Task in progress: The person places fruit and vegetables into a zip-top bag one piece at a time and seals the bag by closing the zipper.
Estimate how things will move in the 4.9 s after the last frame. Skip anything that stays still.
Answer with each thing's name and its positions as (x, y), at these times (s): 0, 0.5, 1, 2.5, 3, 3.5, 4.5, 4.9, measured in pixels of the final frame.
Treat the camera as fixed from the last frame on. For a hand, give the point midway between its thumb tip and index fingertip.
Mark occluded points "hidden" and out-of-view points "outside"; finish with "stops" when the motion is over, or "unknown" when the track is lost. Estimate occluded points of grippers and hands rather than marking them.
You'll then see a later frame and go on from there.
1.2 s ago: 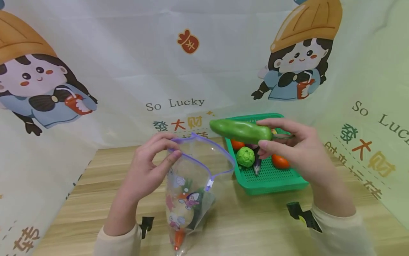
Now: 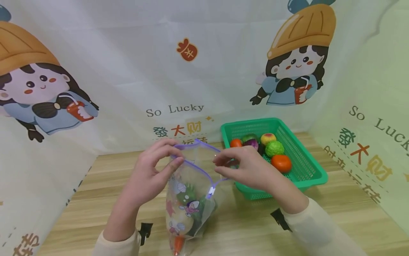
orange persimmon: (281, 164) (281, 164) (282, 165) (247, 136) (216, 161) (193, 184) stops
right hand: (210, 163) (234, 146) (265, 160) (238, 133) (211, 154) (196, 161) unknown

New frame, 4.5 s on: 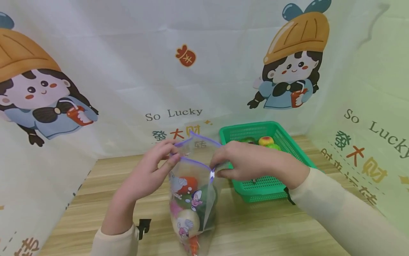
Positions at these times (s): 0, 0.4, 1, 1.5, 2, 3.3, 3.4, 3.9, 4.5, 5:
small green cabbage: (242, 166) (242, 166) (242, 165) (238, 144) (210, 132) (180, 200) stops
left hand: (177, 158) (175, 162) (174, 164) (175, 166) stops

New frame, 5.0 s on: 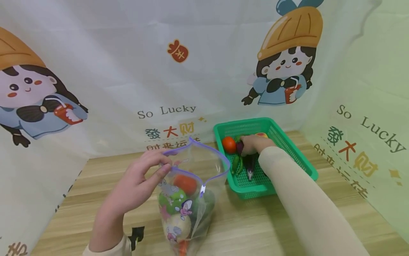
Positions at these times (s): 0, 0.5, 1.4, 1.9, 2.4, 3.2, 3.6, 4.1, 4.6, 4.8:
purple onion: (240, 146) (232, 131) (205, 159) (199, 204) stops
left hand: (168, 168) (169, 167) (171, 168) (170, 169) (163, 162) (160, 149) (167, 165) (165, 169) (168, 167) (168, 168)
right hand: (233, 147) (221, 131) (201, 159) (193, 186) (198, 174) (203, 178) (204, 177) (205, 176) (222, 133) (231, 132)

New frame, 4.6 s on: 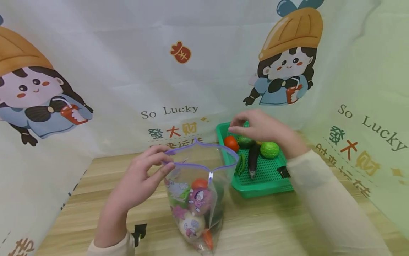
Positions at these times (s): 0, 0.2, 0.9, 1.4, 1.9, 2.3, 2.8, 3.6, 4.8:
bumpy green cabbage: (270, 149) (270, 149) (268, 151) (268, 152) (268, 150) (253, 133) (228, 117) (213, 146) (193, 181)
right hand: (223, 132) (233, 132) (256, 149) (255, 149) (254, 147) (241, 130) (221, 114) (207, 145) (208, 170)

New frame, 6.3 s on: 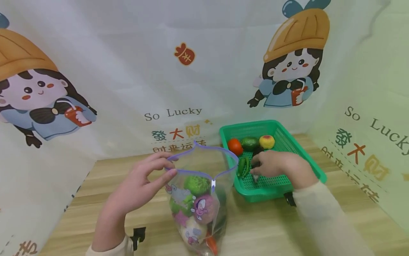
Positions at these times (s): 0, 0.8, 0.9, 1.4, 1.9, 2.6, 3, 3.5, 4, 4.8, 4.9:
long dark eggplant: (256, 165) (256, 165) (256, 167) (255, 167) (262, 158) (251, 113) (250, 116) (246, 124) (218, 143) (185, 189) (185, 189)
right hand: (242, 163) (247, 148) (245, 149) (242, 159) (247, 156) (236, 115) (235, 123) (237, 132) (221, 138) (202, 167) (202, 174)

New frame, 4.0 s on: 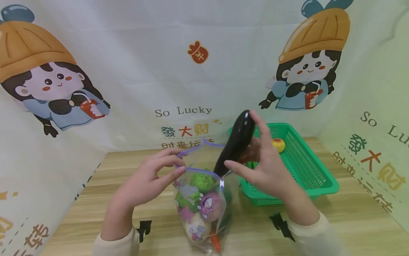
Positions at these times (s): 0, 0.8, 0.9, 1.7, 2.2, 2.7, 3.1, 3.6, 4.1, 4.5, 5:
long dark eggplant: (235, 144) (205, 188) stops
left hand: (181, 169) (181, 168) (181, 168) (178, 162) (182, 159) (182, 161) (179, 173) (181, 173) (182, 171) stops
right hand: (232, 138) (211, 166) (211, 173) unknown

